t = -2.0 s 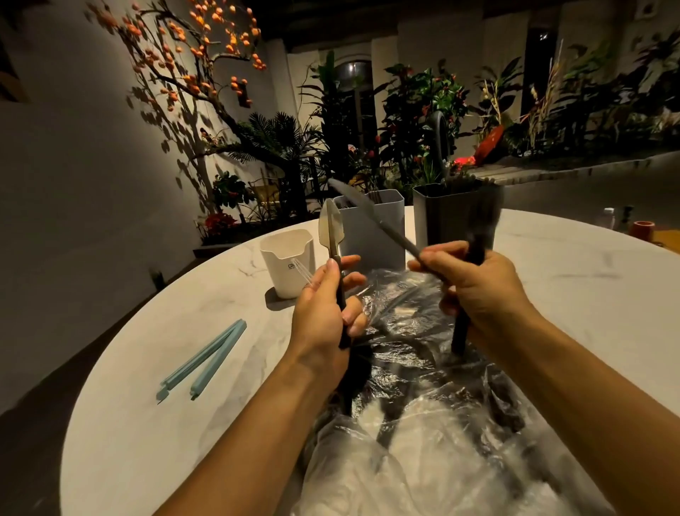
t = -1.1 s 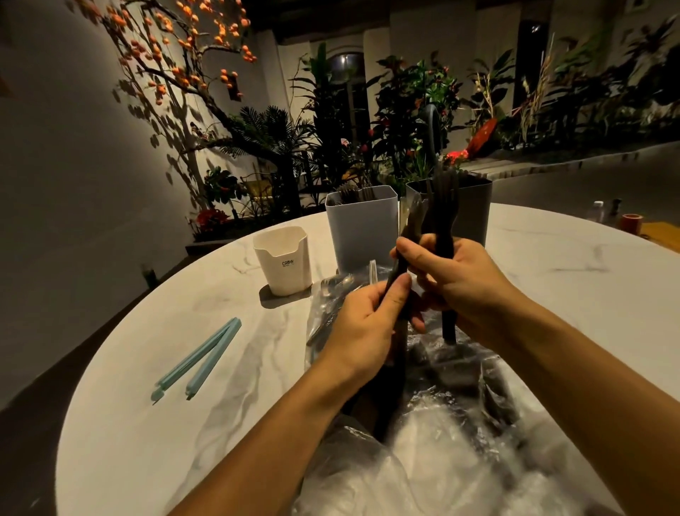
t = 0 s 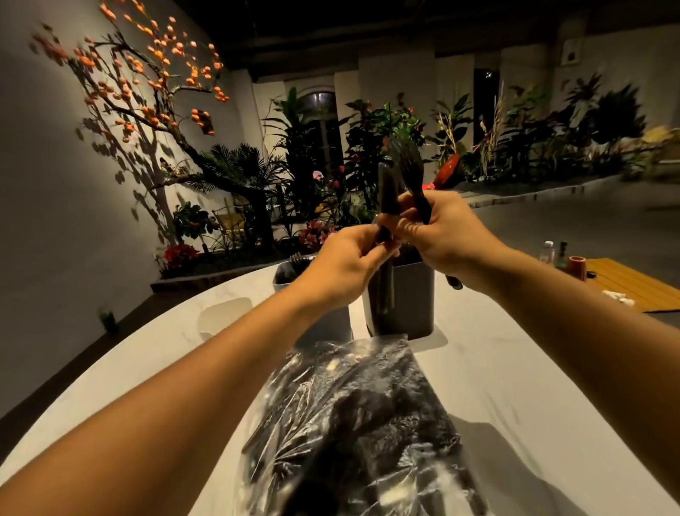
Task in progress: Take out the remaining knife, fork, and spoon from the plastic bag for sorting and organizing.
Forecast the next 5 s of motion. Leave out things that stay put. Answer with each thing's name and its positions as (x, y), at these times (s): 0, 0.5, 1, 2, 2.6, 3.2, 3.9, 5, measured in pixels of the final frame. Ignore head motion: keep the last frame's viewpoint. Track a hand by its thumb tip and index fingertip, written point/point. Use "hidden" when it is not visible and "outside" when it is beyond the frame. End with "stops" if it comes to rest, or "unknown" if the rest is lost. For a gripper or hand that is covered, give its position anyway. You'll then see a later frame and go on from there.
bunch of black plastic knives: (386, 239) (392, 201) (392, 251) hidden hidden hidden hidden hidden
bunch of black plastic forks: (423, 211) (421, 177) (428, 225) (309, 217) (311, 249) (306, 269) hidden (299, 268)
small clear plastic spoon: (362, 243) (381, 187) (379, 222) hidden (288, 233) (283, 243) (197, 264) (217, 312)
left hand: (392, 242)/(398, 246) (388, 205)/(394, 213) (388, 234)/(386, 251) (317, 227)/(323, 234) (306, 243)/(310, 246) (298, 258)/(298, 259) (205, 266)/(205, 264) (217, 309)/(217, 309)
right hand: (384, 215)/(379, 219) (389, 188)/(385, 189) (397, 242)/(404, 240) (308, 199)/(302, 202) (308, 246)/(310, 241) (320, 262)/(318, 250) (238, 278)/(239, 277) (220, 315)/(218, 312)

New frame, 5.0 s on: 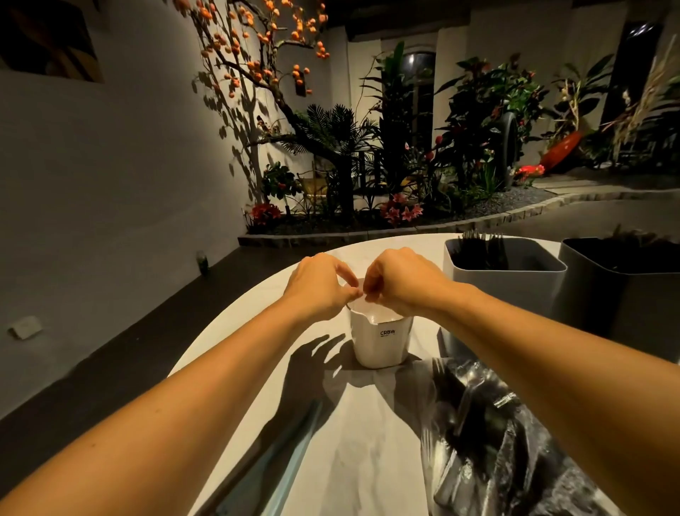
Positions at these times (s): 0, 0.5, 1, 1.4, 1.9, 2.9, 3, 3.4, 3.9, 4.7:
clear plastic bag: (521, 457) (521, 457) (521, 457) (521, 457) (526, 452) (578, 496) (579, 505) outside outside outside
left hand: (359, 286)/(357, 285) (381, 268)/(388, 248) outside/(637, 514) outside outside outside outside outside outside outside
right hand: (364, 294)/(361, 290) (401, 287)/(396, 289) outside outside outside outside outside outside outside unknown

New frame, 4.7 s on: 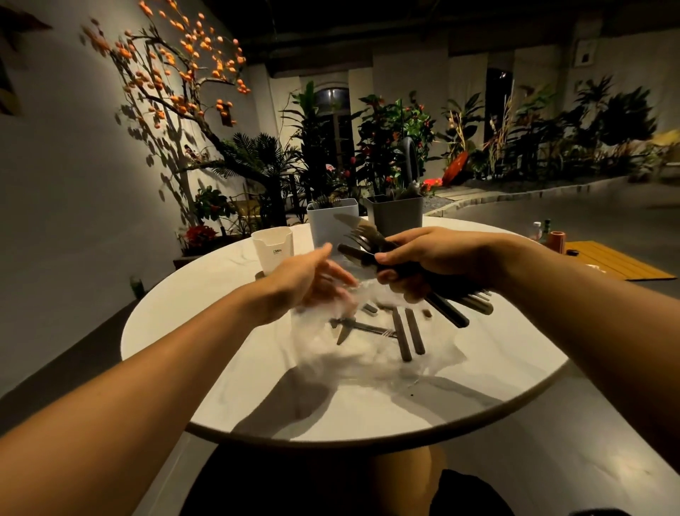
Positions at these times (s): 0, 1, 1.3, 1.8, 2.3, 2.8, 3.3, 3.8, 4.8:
bunch of black plastic knives: (414, 277) (355, 254) (334, 274) (331, 276) (322, 270) (339, 270) (343, 269) (349, 267) (372, 263)
bunch of black plastic forks: (409, 266) (353, 260) (339, 277) (338, 281) (325, 276) (330, 281) (330, 286) stops
small clear plastic spoon: hidden hidden hidden hidden hidden hidden hidden (327, 274) (328, 301)
left hand: (328, 248)/(352, 285) (324, 232)/(352, 240) (350, 264)/(355, 260) (333, 250)/(354, 263) (327, 250)/(340, 265) (345, 262)/(348, 274) (342, 261)/(349, 271) (345, 266)/(357, 274) (337, 258)/(357, 270)
right hand: (377, 262)/(363, 269) (325, 256)/(330, 261) (323, 285)/(311, 268) (320, 291)/(315, 287) (319, 275)/(310, 284) (337, 249)/(334, 261) (344, 253)/(338, 259) (345, 251)/(338, 265) (344, 249)/(344, 258)

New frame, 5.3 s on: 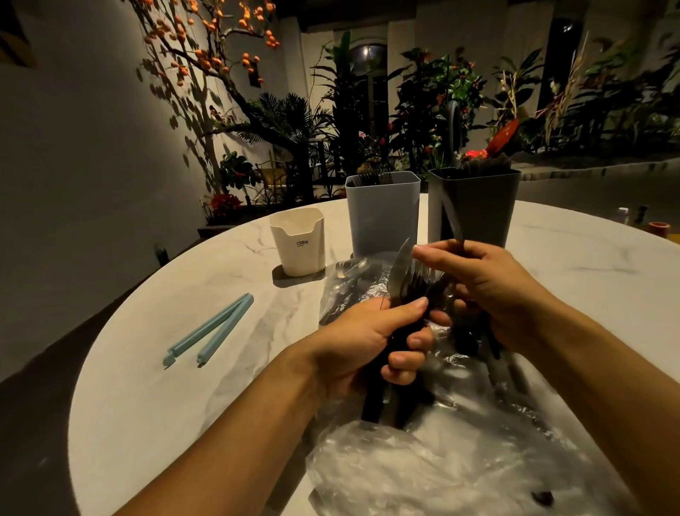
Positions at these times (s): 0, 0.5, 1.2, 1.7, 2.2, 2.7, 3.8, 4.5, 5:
bunch of black plastic knives: (464, 271) (481, 275) (478, 275) (465, 269) (490, 262) (479, 265) (420, 302) (438, 291) (427, 250)
bunch of black plastic forks: (395, 335) (389, 342) (385, 342) (375, 315) (370, 312) (344, 292) (342, 284) (386, 301) (379, 273)
small clear plastic spoon: (377, 366) (373, 390) (372, 385) (381, 351) (370, 345) (365, 335) hidden (380, 322) hidden
left hand: (426, 302)/(445, 324) (425, 319)/(434, 341) (419, 307)/(444, 336) (391, 280)/(420, 289) (387, 277)/(414, 282) (342, 238)/(371, 260) (338, 240)/(369, 263) (433, 291)/(427, 306) (424, 268)/(416, 270)
right hand: (418, 250)/(414, 255) (433, 238)/(430, 248) (440, 234)/(422, 250) (421, 230)/(421, 256) (462, 220)/(437, 235) (444, 234)/(412, 251) (381, 280)/(368, 310) (421, 240)/(380, 266) (416, 252)/(410, 255)

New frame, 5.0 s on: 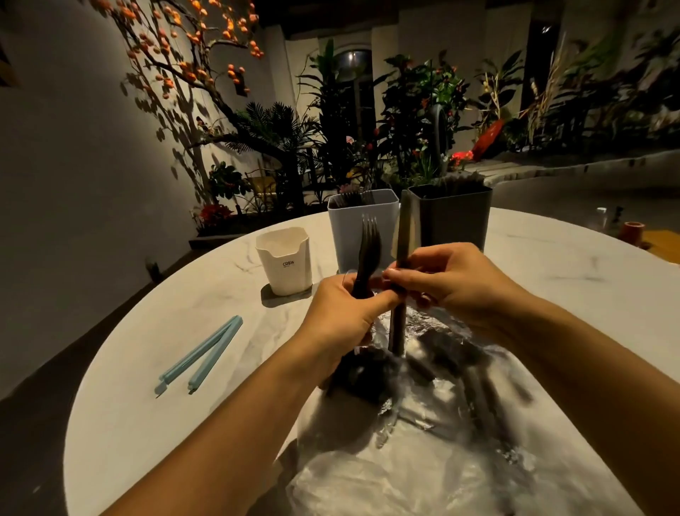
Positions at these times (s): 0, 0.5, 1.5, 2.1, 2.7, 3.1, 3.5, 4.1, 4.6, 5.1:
bunch of black plastic knives: (401, 275) (436, 200) (460, 125) (453, 179) hidden hidden hidden hidden hidden hidden
bunch of black plastic forks: (359, 296) (387, 218) (427, 130) (408, 168) (381, 202) (358, 145) (365, 137) (352, 196) stops
small clear plastic spoon: hidden hidden hidden hidden hidden hidden hidden (319, 196) (301, 173) (276, 217)
left hand: (400, 290)/(393, 291) (438, 216)/(432, 218) (450, 141)/(451, 138) (425, 138)/(434, 159) (393, 170)/(410, 192) (347, 121)/(357, 129) (354, 107)/(361, 128) (350, 149)/(350, 160) (284, 122)/(320, 172) (274, 210)/(276, 209)
right hand: (391, 277)/(387, 278) (426, 205)/(422, 205) (459, 120)/(454, 107) (452, 132)/(446, 142) (392, 158)/(390, 164) (365, 110)/(362, 107) (366, 99)/(364, 98) (370, 155)/(368, 154) (297, 162)/(295, 160) (272, 209)/(275, 205)

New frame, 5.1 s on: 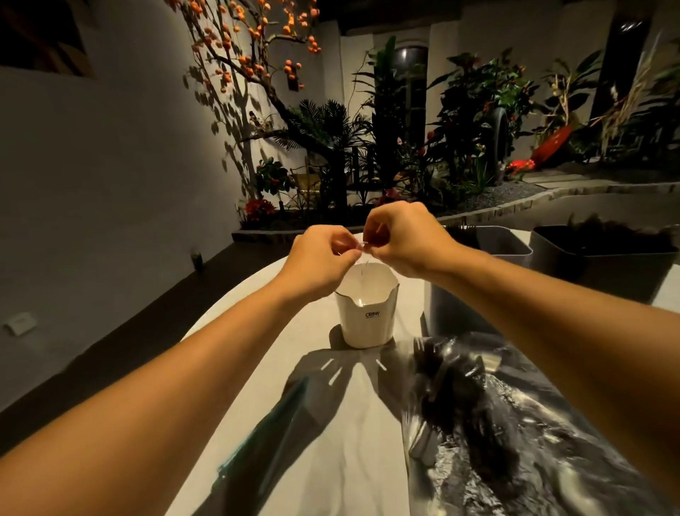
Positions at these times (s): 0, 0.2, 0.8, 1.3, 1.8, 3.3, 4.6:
clear plastic bag: (521, 442) (521, 442) (521, 442) (521, 442) (548, 497) (568, 478) (567, 468)
small clear plastic spoon: (362, 259) (361, 278) hidden hidden hidden hidden hidden
handful of mixed black cutlery: hidden hidden hidden outside outside (576, 493) outside
left hand: (361, 250)/(361, 246) (355, 267)/(356, 264) (375, 276)/(391, 267) outside outside (597, 513)/(590, 499) outside/(649, 502)
right hand: (359, 249)/(363, 244) (353, 268)/(358, 262) (391, 287)/(390, 289) (553, 464)/(552, 476) outside outside/(562, 476) outside

